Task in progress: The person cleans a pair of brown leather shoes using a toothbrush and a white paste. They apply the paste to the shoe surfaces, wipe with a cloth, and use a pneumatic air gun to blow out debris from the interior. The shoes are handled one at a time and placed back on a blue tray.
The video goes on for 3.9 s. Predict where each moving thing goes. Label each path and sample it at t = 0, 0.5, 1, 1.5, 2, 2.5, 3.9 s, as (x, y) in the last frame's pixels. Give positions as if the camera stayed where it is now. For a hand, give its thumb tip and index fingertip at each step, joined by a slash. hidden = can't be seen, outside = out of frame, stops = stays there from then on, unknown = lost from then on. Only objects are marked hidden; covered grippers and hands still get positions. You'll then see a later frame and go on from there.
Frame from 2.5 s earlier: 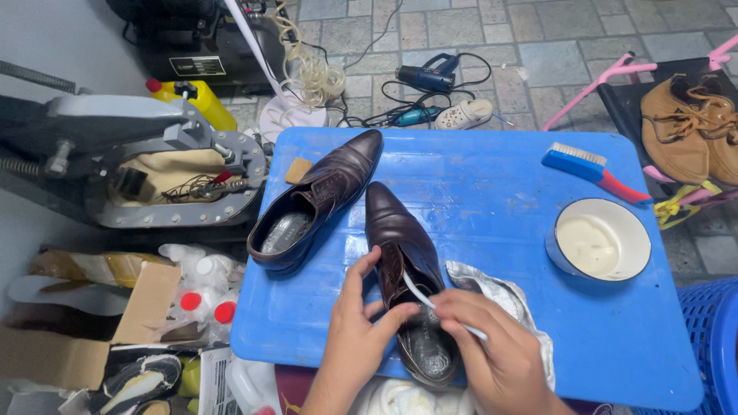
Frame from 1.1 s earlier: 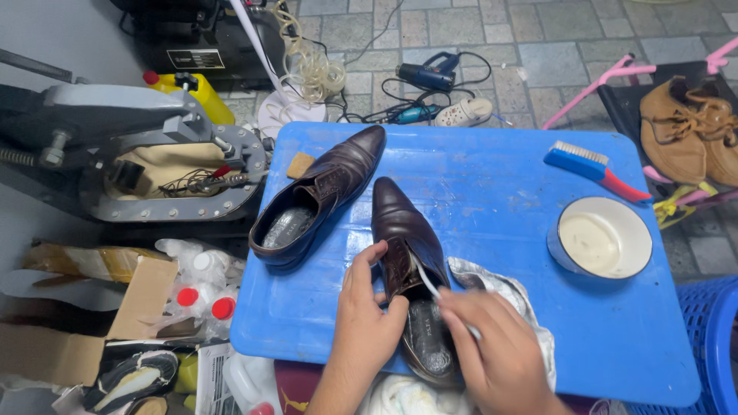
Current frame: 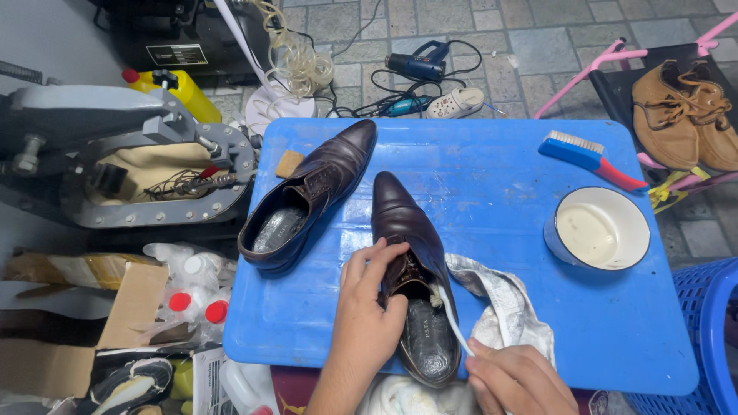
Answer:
dark brown leather shoe: (412, 271) (405, 269) (401, 265) (404, 266) (394, 265) (411, 264) (422, 252)
white toothbrush: (459, 332) (487, 346) (440, 301) (439, 292) (449, 317) (487, 283) (470, 283)
left hand: (393, 297)/(404, 246) (400, 310)/(412, 278) (398, 305)/(402, 282) (401, 301)/(399, 289) (387, 291)/(378, 286) (403, 281)/(409, 257) (409, 269)/(404, 248)
right hand: (465, 365)/(472, 355) (496, 359)/(501, 344) (438, 317)/(437, 300) (449, 309)/(443, 295) (464, 337)/(459, 324) (514, 293)/(506, 288) (476, 287)/(474, 280)

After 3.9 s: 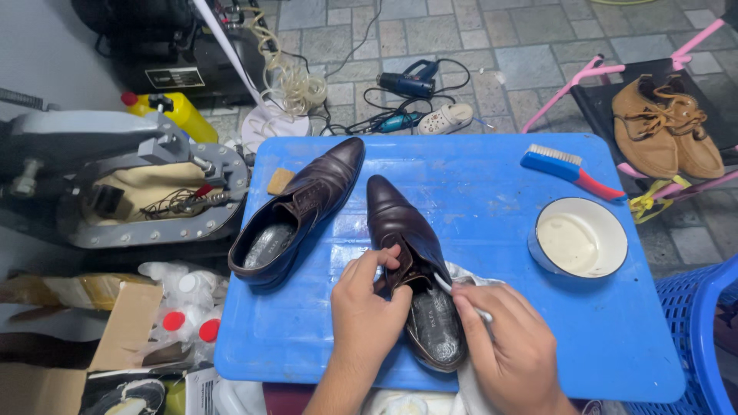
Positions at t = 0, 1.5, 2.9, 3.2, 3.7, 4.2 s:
white toothbrush: (457, 294) (659, 282) (600, 273) stops
stained white cloth: (475, 346) (475, 346) (508, 337) (511, 336) (497, 339) (487, 335)
left hand: (400, 282)/(394, 262) (373, 276)/(369, 251) (415, 281)/(378, 244) (412, 279)/(372, 247) (431, 296)/(418, 248) (398, 276)/(382, 224)
right hand: (463, 298)/(461, 291) (692, 301)/(691, 297) (531, 286)/(509, 270) (546, 297)/(507, 272) (508, 313)/(473, 283) (407, 366)/(416, 294)

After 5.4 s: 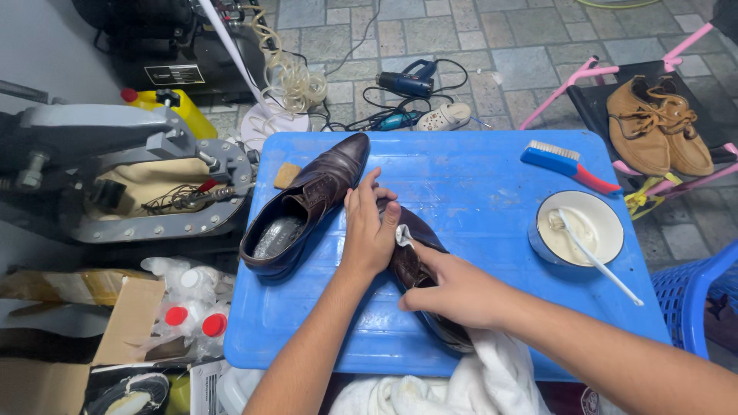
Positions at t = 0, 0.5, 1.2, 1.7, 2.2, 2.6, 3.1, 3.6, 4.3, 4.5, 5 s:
dark brown leather shoe: (415, 259) (416, 262) (416, 259) (419, 261) (418, 258) (414, 255) (415, 252) (420, 253) (430, 265) (424, 266) (427, 271)
stained white cloth: (496, 363) (494, 369) (491, 365) (500, 288) (498, 291) (499, 360) (494, 364) (474, 359) (530, 333) (526, 343) (500, 355)
left hand: (399, 201)/(378, 168) (393, 204)/(371, 173) (395, 199)/(370, 172) (410, 209)/(378, 178) (406, 207)/(382, 180) (403, 208)/(384, 180) (398, 198)/(371, 178) (402, 199)/(372, 177) (427, 285)/(416, 246) (433, 292)/(411, 255) (407, 303)/(398, 278)
right hand: (403, 306)/(391, 243) (400, 329)/(411, 276) (404, 309)/(411, 266) (416, 333)/(426, 254) (412, 334)/(419, 265) (390, 303)/(385, 258) (410, 304)/(407, 264) (439, 306)/(431, 276) (565, 282)/(559, 263) (550, 300)/(531, 279) (439, 313)/(438, 250)

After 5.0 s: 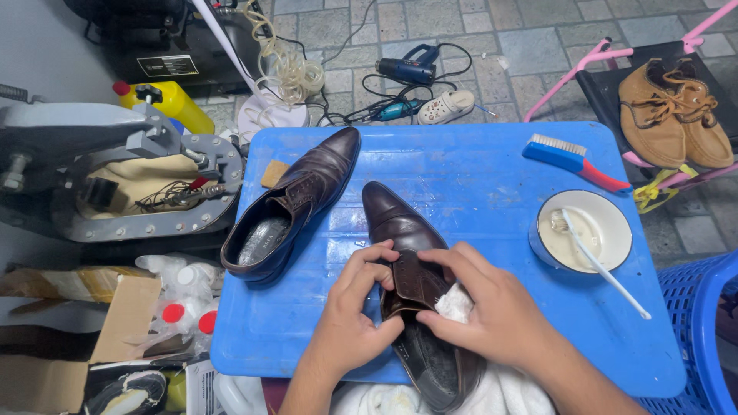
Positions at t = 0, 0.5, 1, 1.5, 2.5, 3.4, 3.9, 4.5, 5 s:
dark brown leather shoe: (415, 282) (414, 287) (425, 295) (423, 271) (399, 241) (410, 243) (400, 233) (400, 261) (398, 270)
stained white cloth: (490, 375) (494, 372) (516, 387) (508, 381) (480, 372) (473, 348) (470, 336) stops
left hand: (395, 316)/(384, 291) (396, 312)/(386, 302) (441, 274)/(440, 251) (411, 272)/(375, 236) (373, 353)/(366, 256) (422, 320)/(397, 301) (370, 275)/(350, 254) (349, 258)/(336, 294) (357, 278)/(370, 288)
right hand: (428, 326)/(426, 259) (447, 299)/(438, 274) (460, 282)/(453, 266) (461, 272)/(453, 259) (414, 305)/(447, 276) (458, 251)/(468, 215) (486, 227)/(482, 199) (461, 287)/(445, 218) (450, 287)/(447, 219)

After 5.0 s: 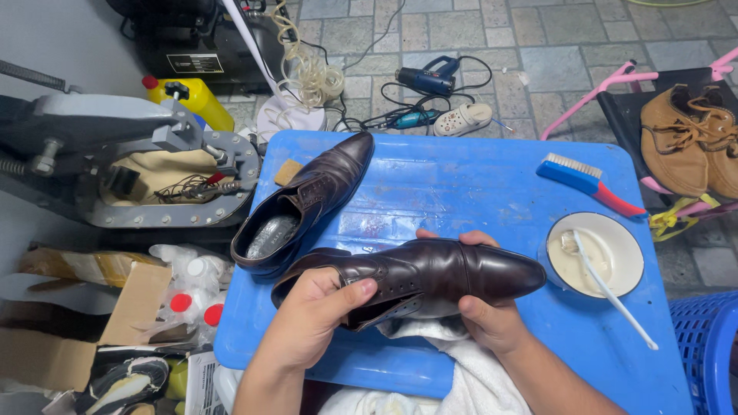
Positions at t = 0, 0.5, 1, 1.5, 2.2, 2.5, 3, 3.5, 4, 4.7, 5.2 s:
dark brown leather shoe: (409, 280) (398, 275) (389, 314) (387, 280) (402, 236) (402, 249) (401, 248) (410, 211) (389, 201) (415, 203) (407, 205)
white toothbrush: (608, 292) (608, 292) (608, 292) (608, 292) (608, 292) (612, 289) (625, 264) (634, 271) (658, 267) (640, 257) (452, 269)
left hand: (368, 285)/(379, 295) (387, 314)/(395, 294) (427, 350)/(421, 317) (403, 316)/(395, 296) (349, 229)/(393, 240) (320, 326)/(304, 248) (381, 317)/(340, 261) (373, 286)/(373, 239) (398, 299)/(360, 208) (375, 302)/(405, 228) (374, 305)/(395, 226)
right hand: (461, 303)/(462, 234) (458, 273)/(532, 222) (467, 261)/(486, 229) (468, 259)/(495, 212) (499, 274)/(506, 255) (601, 312)/(623, 285) (673, 302)/(660, 281) (668, 298)/(680, 292) (673, 289)/(690, 285) (669, 292)/(671, 264) (468, 288)/(468, 268)

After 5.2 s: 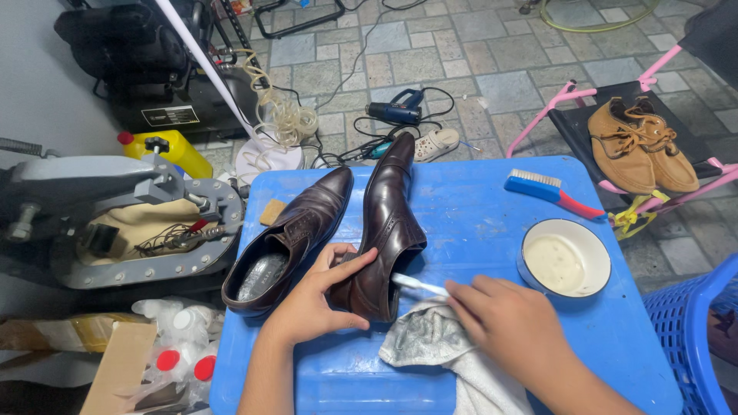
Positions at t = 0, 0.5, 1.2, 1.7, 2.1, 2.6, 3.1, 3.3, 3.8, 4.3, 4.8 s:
dark brown leather shoe: (385, 233) (385, 238) (386, 235) (387, 236) (387, 234) (388, 238) (390, 235) (397, 240) (414, 239) (391, 238) (366, 218)
white toothbrush: (436, 289) (421, 271) (414, 305) (434, 261) (425, 261) (421, 272) (420, 304) (428, 287) (438, 280) (429, 280) (445, 250)
left hand: (365, 335)/(377, 254) (363, 341)/(377, 259) (364, 340)/(379, 258) (367, 339)/(381, 259) (368, 337)/(379, 256) (370, 338)/(385, 259) (368, 335)/(385, 256) (387, 310)/(393, 257) (445, 269)/(389, 213) (411, 221)/(400, 216) (384, 243)/(358, 190)
right hand: (454, 306)/(452, 287) (440, 295)/(435, 273) (429, 315)/(429, 309) (448, 290)/(434, 255) (441, 294)/(432, 262) (431, 301)/(426, 271) (432, 312)/(432, 310) (435, 296)/(434, 286) (446, 294)/(447, 281) (445, 296)/(441, 285) (462, 272)/(450, 249)

